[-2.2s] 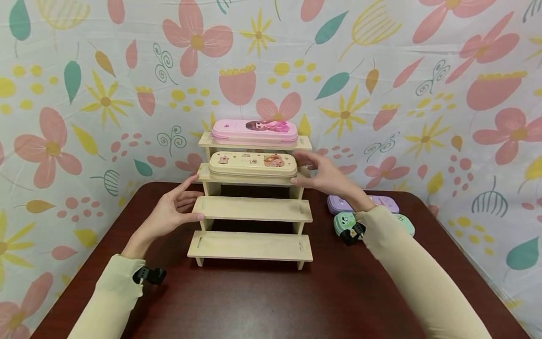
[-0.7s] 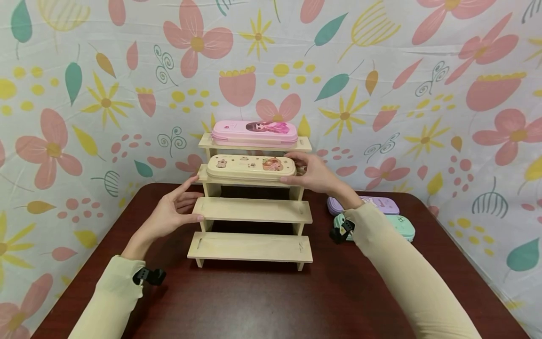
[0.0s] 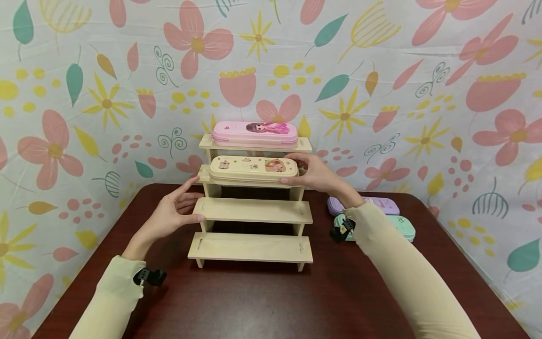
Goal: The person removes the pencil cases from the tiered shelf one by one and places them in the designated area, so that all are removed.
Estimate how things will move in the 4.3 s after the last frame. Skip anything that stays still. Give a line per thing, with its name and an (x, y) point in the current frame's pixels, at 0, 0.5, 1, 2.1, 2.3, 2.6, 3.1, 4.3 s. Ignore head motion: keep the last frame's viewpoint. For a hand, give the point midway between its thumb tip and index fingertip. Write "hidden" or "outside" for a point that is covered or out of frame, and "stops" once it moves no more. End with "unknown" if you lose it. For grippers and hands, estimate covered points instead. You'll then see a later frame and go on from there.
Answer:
cream pencil case with bear pictures: (254, 169) (254, 169) (257, 171) (271, 173) (275, 175) (282, 177) (294, 181) (341, 194)
right hand: (289, 170) (290, 171) (293, 171) (309, 173) (313, 174) (321, 176) (334, 181) (382, 195)

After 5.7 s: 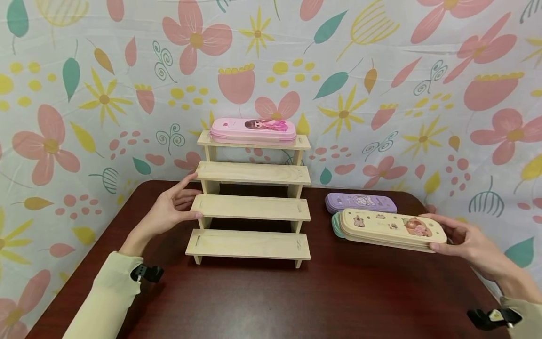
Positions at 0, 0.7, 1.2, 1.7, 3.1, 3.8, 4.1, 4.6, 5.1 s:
cream pencil case with bear pictures: (392, 230) (385, 246) (384, 248) stops
right hand: (433, 229) (425, 244) (422, 247) (421, 247) (419, 247) (419, 247) (419, 246) (423, 243) (408, 220)

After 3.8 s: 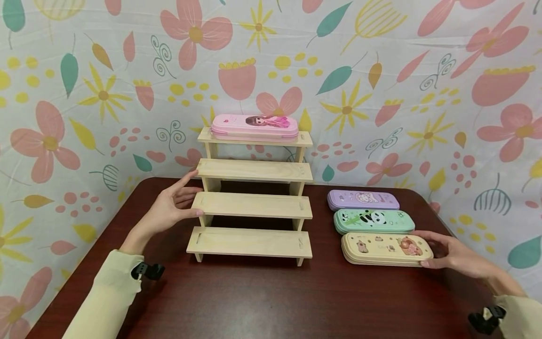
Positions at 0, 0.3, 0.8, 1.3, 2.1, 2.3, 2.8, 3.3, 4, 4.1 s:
right hand: (422, 246) (423, 245) (427, 241) (412, 219) (359, 180) (346, 170) (321, 147) (304, 130) (295, 127) (295, 127)

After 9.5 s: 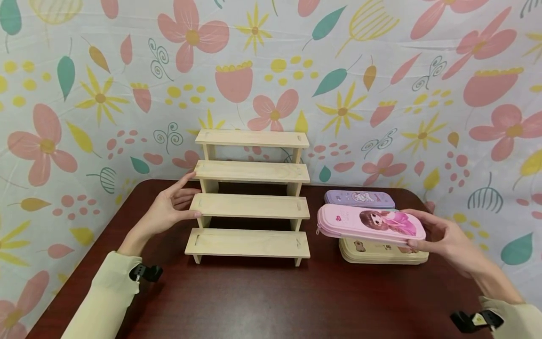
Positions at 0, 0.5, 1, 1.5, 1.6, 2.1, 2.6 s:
pink pencil case with girl picture: (371, 225) (388, 255) (397, 278) stops
right hand: (413, 226) (429, 256) (439, 274) stops

